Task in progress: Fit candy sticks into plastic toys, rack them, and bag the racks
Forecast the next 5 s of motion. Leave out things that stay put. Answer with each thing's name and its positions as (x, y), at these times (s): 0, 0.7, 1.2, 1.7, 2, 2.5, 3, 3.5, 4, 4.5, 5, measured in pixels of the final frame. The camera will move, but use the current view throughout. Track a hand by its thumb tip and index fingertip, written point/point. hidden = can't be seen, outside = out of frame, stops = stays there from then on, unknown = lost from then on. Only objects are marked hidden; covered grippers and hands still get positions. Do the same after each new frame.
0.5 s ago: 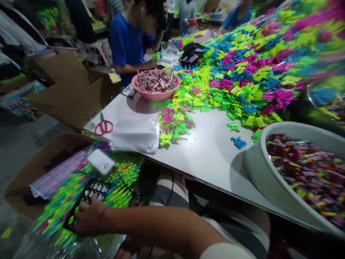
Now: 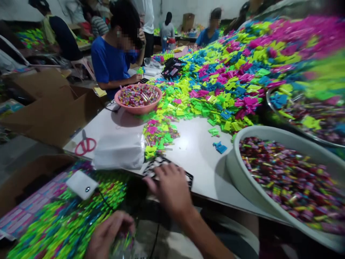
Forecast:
black perforated rack: (167, 173) (198, 179) (197, 179) (197, 177) (197, 179) (194, 183) (186, 190) (182, 187) (174, 181) (182, 178) (184, 184)
green toy with candy stick: hidden hidden (197, 152) (224, 168) (219, 166) (195, 161) (185, 166) (174, 174) (174, 174) (175, 170) (172, 168)
green toy with candy stick: hidden hidden hidden hidden hidden hidden hidden hidden hidden (186, 153) (186, 163)
left hand: (121, 214)/(130, 227) (192, 182)/(192, 166) (188, 178)/(187, 165) (187, 189)/(184, 196) (201, 192)/(198, 203) (199, 195)/(195, 209) (193, 207)/(190, 219) (167, 172)/(170, 168) (165, 170)/(168, 174) (169, 166)/(171, 169) (171, 166)/(170, 171)
right hand: (146, 176)/(153, 173) (174, 144)/(175, 146) (200, 163)/(200, 165) (213, 176)/(216, 182) (208, 169)/(204, 168) (186, 163)/(183, 163) (176, 169)/(174, 171) (174, 172)/(170, 176) (167, 152)/(167, 154) (184, 162)/(186, 164) (179, 170)/(180, 173)

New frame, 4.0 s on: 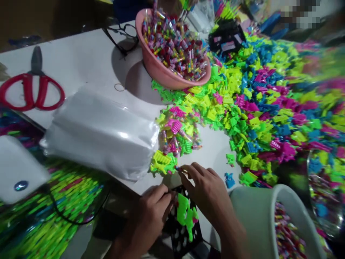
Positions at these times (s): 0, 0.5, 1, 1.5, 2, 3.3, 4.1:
black perforated rack: (183, 227) (192, 219) (190, 225) (188, 225) (185, 229) (183, 203) (190, 214)
green toy with candy stick: (186, 214) (185, 202) (184, 199) (185, 199) (177, 201) (174, 190) (175, 191)
green toy with candy stick: hidden (209, 184) (204, 199) (202, 210) (181, 218) (176, 205) (178, 206)
yellow toy with candy stick: hidden hidden hidden hidden hidden (177, 216) (184, 226)
pink toy with candy stick: hidden hidden hidden hidden hidden (182, 153) (187, 167)
left hand: (172, 197)/(174, 204) (180, 193)/(178, 195) (184, 197)/(178, 200) (183, 197)/(176, 202) (174, 198)/(169, 204) (169, 192)/(167, 200) (170, 190)/(168, 197)
right hand: (183, 170)/(180, 170) (204, 200)/(202, 199) (193, 207)/(189, 208) (188, 211)/(183, 209) (195, 201)/(187, 196) (178, 215)/(172, 219) (183, 173)/(186, 176)

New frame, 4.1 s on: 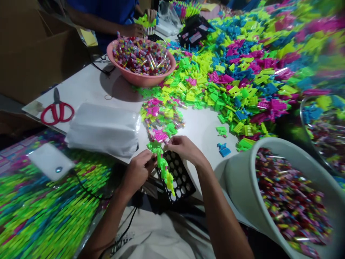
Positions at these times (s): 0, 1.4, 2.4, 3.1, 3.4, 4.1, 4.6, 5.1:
black perforated rack: (177, 177) (175, 184) (176, 171) (177, 174) (177, 172) (177, 165) (177, 166) (188, 164)
green toy with candy stick: (160, 160) (159, 159) (153, 155) (155, 155) (155, 152) (154, 150) (155, 151) (174, 143)
green toy with candy stick: (164, 170) (161, 171) (157, 165) (159, 166) (159, 164) (159, 159) (161, 161) (177, 156)
yellow toy with candy stick: (170, 183) (164, 184) (162, 176) (165, 177) (165, 175) (165, 167) (168, 170) (179, 165)
pink toy with candy stick: (160, 136) (170, 200) (172, 190) (174, 190) (173, 187) (176, 176) (178, 180) (185, 172)
green toy with candy stick: hidden (155, 145) (190, 196) (178, 204) (177, 200) (181, 187) (182, 190) (184, 186)
green toy with candy stick: hidden hidden (191, 140) (189, 141) (187, 130) (202, 193) (193, 202) (189, 197)
left hand: (156, 160)/(155, 165) (157, 160)/(157, 165) (154, 162)/(153, 164) (154, 162)/(153, 165) (154, 161)/(155, 163) (154, 159)/(153, 160) (155, 159)/(152, 162) (170, 144)/(170, 148)
right hand: (165, 146)/(170, 149) (162, 140)/(149, 138) (179, 198)/(175, 198) (198, 146)/(185, 137) (196, 135)/(192, 131) (191, 196)/(186, 194) (194, 196)/(185, 191) (189, 119)/(187, 121)

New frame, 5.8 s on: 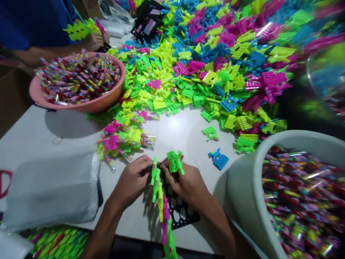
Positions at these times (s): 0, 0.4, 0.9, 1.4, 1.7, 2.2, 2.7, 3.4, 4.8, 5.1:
black perforated rack: (178, 200) (179, 204) (176, 202) (181, 205) (177, 205) (173, 208) (178, 215) (164, 255) (161, 245) (162, 238)
green toy with candy stick: (154, 170) (156, 172) (158, 174) (153, 178) (150, 179) (150, 179) (149, 181) (126, 226) hidden hidden
green toy with candy stick: (156, 186) (158, 188) (160, 191) (156, 194) (154, 195) (154, 196) (153, 197) (132, 253) hidden hidden
yellow toy with candy stick: (161, 201) (163, 206) (166, 208) (162, 211) (160, 211) (160, 213) (159, 217) outside outside hidden
pink toy with candy stick: (165, 218) (168, 222) (171, 225) (169, 229) (167, 230) (166, 233) (165, 236) outside outside outside
green toy with candy stick: (169, 239) (171, 243) (174, 249) (175, 256) (174, 258) outside outside outside outside outside
green toy with candy stick: (172, 253) (176, 256) outside outside outside outside outside outside outside outside
green toy with candy stick: (175, 163) (164, 170) (165, 173) (162, 177) (160, 178) (160, 180) (158, 179) (139, 221) hidden hidden
yellow toy with candy stick: hidden (133, 140) (138, 141) (194, 168) (177, 185) (172, 187) (163, 194) (145, 244) hidden hidden
green toy with candy stick: hidden hidden hidden (140, 139) (140, 139) (140, 139) (140, 139) (165, 174) (144, 246) (151, 254)
yellow toy with candy stick: hidden hidden hidden hidden hidden hidden hidden (130, 164) (160, 186) outside
left hand: (154, 170)/(161, 169) (152, 171)/(154, 178) (154, 174)/(153, 179) (155, 182)/(157, 182) (156, 181)/(154, 182) (156, 182)/(157, 183) (152, 184)/(152, 186) (115, 251)/(149, 220) (130, 243)/(144, 228) (142, 253)/(152, 239)
right hand: (165, 167)/(164, 169) (166, 172)/(160, 169) (148, 145)/(151, 144) (177, 174)/(183, 181) (166, 189)/(165, 194) (165, 193)/(160, 192) (167, 174)/(160, 172) (168, 196)/(168, 195) (168, 191)/(171, 188) (161, 238)/(162, 243)

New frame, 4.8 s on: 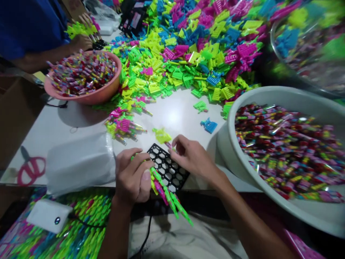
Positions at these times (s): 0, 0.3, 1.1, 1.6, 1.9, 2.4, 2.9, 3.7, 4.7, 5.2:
black perforated rack: (167, 168) (168, 166) (169, 181) (163, 181) (168, 182) (166, 177) (164, 177) (171, 193) (182, 225) (182, 225)
pink toy with candy stick: (161, 192) (164, 194) (160, 207) (156, 209) (157, 209) (158, 204) (158, 204) hidden hidden hidden
green toy with candy stick: (171, 204) (175, 207) (169, 220) (167, 221) (169, 224) (172, 220) (171, 219) hidden hidden hidden
green toy with candy stick: (183, 212) (186, 217) (181, 228) (178, 228) (178, 226) (181, 221) (181, 220) (177, 205) (176, 199) (175, 197)
yellow toy with candy stick: (162, 135) (183, 173) (161, 206) (159, 206) (163, 206) (166, 202) (164, 204) (164, 201) hidden hidden
pink toy with candy stick: (123, 126) (123, 126) (123, 126) (146, 134) (149, 133) (174, 182) (177, 186) (173, 202) outside outside
left hand: (147, 171)/(155, 165) (155, 176)/(161, 173) (157, 186)/(158, 183) (150, 186)/(154, 183) (150, 187)/(153, 184) (151, 187)/(154, 182) (149, 185)/(153, 181) (155, 174)/(164, 162) outside unknown
right hand: (170, 150)/(172, 148) (169, 178)/(170, 182) (147, 134)/(148, 132) (162, 138)/(164, 135) (158, 135)/(159, 135) (171, 192)/(170, 191) (170, 192)/(168, 189) (172, 137)/(173, 144) (179, 101)/(178, 118) unknown

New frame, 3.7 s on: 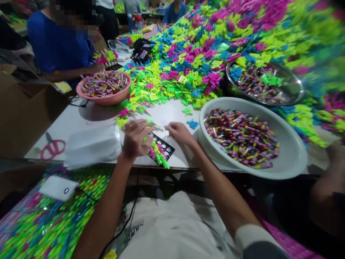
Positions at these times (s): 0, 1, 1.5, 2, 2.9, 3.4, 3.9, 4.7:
black perforated rack: (160, 149) (162, 140) (162, 140) (162, 140) (155, 129) (159, 136) (162, 135) (165, 131)
green toy with candy stick: (164, 164) (164, 163) (164, 163) (164, 163) (164, 167) (163, 168) (163, 170) (164, 171)
pink toy with candy stick: (161, 150) (163, 145) (163, 145) (163, 145) (156, 135) (161, 143) (165, 144) (166, 140)
green toy with candy stick: (150, 126) (150, 126) (150, 126) (150, 126) (161, 126) (175, 147) (178, 143) (167, 167)
left hand: (151, 136)/(157, 133) (182, 143)/(199, 151) unknown
right hand: (165, 126)/(165, 133) (169, 103)/(169, 115) unknown

